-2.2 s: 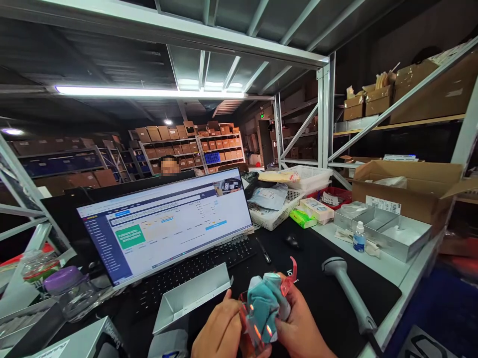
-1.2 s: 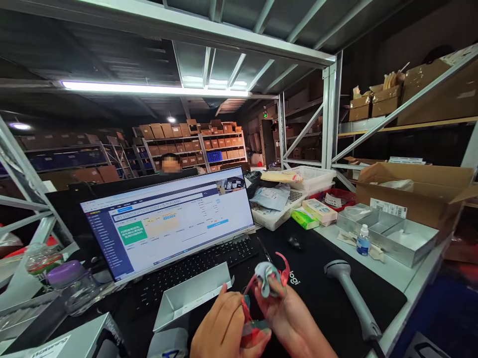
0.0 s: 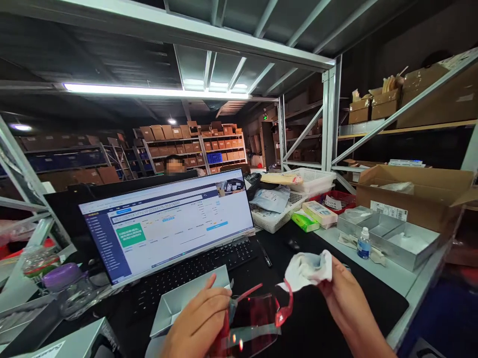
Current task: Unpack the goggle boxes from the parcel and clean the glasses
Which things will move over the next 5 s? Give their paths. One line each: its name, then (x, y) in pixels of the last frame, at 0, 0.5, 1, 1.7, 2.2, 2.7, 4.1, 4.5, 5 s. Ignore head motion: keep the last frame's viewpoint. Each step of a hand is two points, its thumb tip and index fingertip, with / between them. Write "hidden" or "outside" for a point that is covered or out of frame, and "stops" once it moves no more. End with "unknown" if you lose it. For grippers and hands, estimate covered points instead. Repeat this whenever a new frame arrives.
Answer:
red-framed tinted glasses: (252, 320) (248, 334) (228, 304) (263, 257) (259, 261) (255, 267) hidden (270, 281) (268, 287)
grey and teal cleaning cloth: (308, 271) (283, 282) (252, 346) (251, 280) (250, 287) (265, 298) hidden (280, 336) (282, 341)
left hand: outside/(232, 320) outside/(231, 321) (239, 322)/(237, 291) (250, 318)/(252, 299) (248, 311)/(256, 302) (254, 328)/(263, 329) unknown
right hand: (324, 255)/(317, 260) (297, 261)/(293, 263) (258, 350)/(290, 325) (258, 300)/(263, 280) (259, 305)/(259, 292) (280, 281)/(295, 291) unknown

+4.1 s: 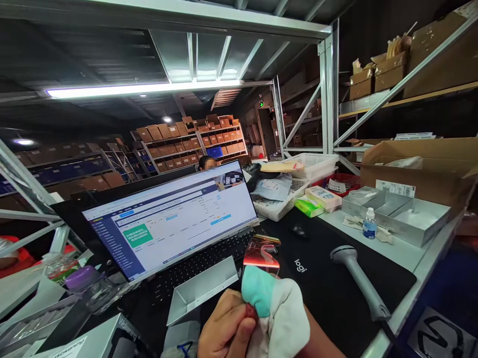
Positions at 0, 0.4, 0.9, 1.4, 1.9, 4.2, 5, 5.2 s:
red-framed tinted glasses: hidden (271, 270) (269, 276) (273, 275) (262, 276) (257, 271) (262, 278) (263, 279)
grey and teal cleaning cloth: hidden (283, 322) (285, 327) (280, 320) (278, 324) (268, 315) (316, 285) (300, 287)

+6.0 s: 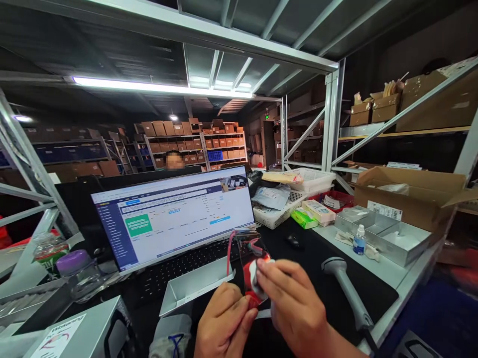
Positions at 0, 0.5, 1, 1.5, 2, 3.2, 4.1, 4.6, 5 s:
red-framed tinted glasses: (250, 266) (238, 272) (240, 266) (244, 266) (250, 264) (235, 256) (224, 282) (254, 292) (263, 308)
grey and teal cleaning cloth: (259, 278) (240, 262) (289, 295) (260, 324) (250, 319) (286, 313) (238, 316) (272, 320) (299, 323)
left hand: (251, 309)/(257, 317) (238, 301)/(245, 310) (235, 302)/(239, 317) (240, 306)/(241, 319) (239, 307)/(245, 318) (232, 300)/(239, 296) (232, 293)/(212, 263) (245, 298)/(246, 267) (240, 316)/(263, 278)
right hand: (271, 294)/(255, 278) (252, 277)/(232, 263) (269, 277)/(262, 270) (254, 306)/(247, 308) (251, 332)/(245, 340) (276, 282)/(270, 297) (241, 324)/(230, 322) unknown

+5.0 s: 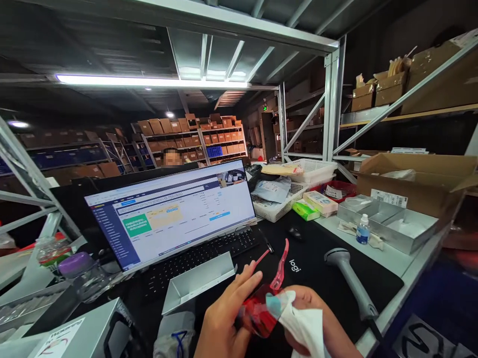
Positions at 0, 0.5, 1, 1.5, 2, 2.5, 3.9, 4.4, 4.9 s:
red-framed tinted glasses: (261, 306) (251, 288) (180, 267) (203, 308) (276, 215) (276, 221) (247, 253) (233, 286) (261, 279)
grey and teal cleaning cloth: (300, 320) (307, 292) (285, 267) (299, 280) stops
translucent white protective sleeve: (255, 312) (255, 312) (255, 312) (255, 312) (255, 312) (238, 312) (212, 298) (202, 298) (247, 282)
left hand: (239, 314)/(261, 276) (225, 305)/(249, 265) (178, 284)/(167, 252) (175, 314)/(203, 271) (224, 282)/(229, 270) (268, 303)/(275, 304) (212, 272)/(216, 268) (202, 288)/(211, 293) (230, 297)/(224, 304)
right hand: (290, 299)/(278, 312) (303, 257)/(296, 262) (276, 251)/(275, 252) (243, 265)/(227, 246) (289, 236)/(290, 235) (293, 236)/(293, 241) unknown

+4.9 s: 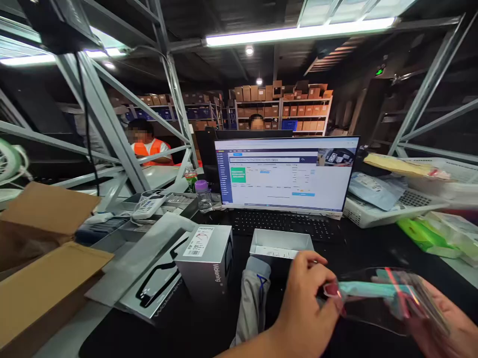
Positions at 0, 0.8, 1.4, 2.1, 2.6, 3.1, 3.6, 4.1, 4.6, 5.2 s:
red-framed tinted glasses: (385, 298) (381, 251) (426, 285) (360, 312) (351, 303) (331, 323) (321, 295) (308, 290) (295, 297) hidden
grey drawstring pouch: (252, 301) (254, 304) (314, 263) (315, 262) (308, 261) (299, 266) (287, 261) (294, 273) (286, 275) (286, 281)
translucent white protective sleeve: (362, 289) (375, 260) (420, 297) (364, 319) (355, 313) hidden hidden hidden hidden hidden
left hand: (342, 292)/(334, 295) (241, 277)/(253, 275) (305, 286)/(310, 275) (320, 284)/(324, 295) (320, 295)/(321, 308) (304, 295)/(308, 309) (301, 303)/(306, 308) (295, 299)/(293, 306) (291, 306)/(295, 310) (309, 341)/(312, 339)
right hand: (394, 295)/(390, 285) (426, 272)/(405, 267) outside/(457, 311) (397, 357)/(380, 328) (387, 334)/(358, 309) (357, 338)/(339, 314) (348, 322)/(327, 317) (331, 301)/(324, 320) (308, 335)/(304, 332) (308, 312)/(300, 304)

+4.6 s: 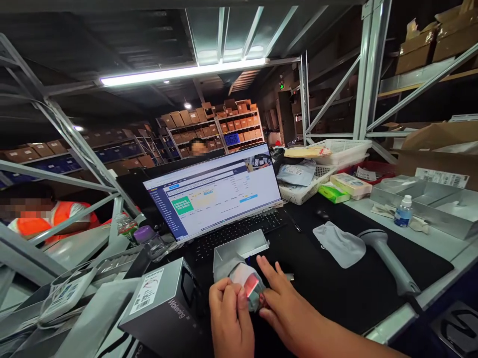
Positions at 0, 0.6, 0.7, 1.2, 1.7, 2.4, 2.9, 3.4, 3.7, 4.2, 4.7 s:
grey drawstring pouch: (236, 273) (240, 278) (239, 278) (253, 284) (254, 281) (261, 271) (262, 281) (271, 276) (272, 279) (294, 240) (262, 308)
left hand: (238, 293)/(246, 295) (258, 311)/(264, 308) (262, 315)/(267, 314) (235, 285)/(229, 278) (243, 299)/(252, 285) (264, 311)/(266, 318) (268, 341)/(269, 354) (251, 317)/(251, 330) (246, 282)/(253, 286) (259, 312)/(252, 287) (261, 332)/(268, 329)
right hand: (264, 308)/(261, 308) (263, 292)/(257, 290) (261, 295)/(255, 292) (272, 295)/(271, 302) (272, 307)/(268, 314) (271, 290)/(273, 307) (288, 282)/(289, 280) unknown

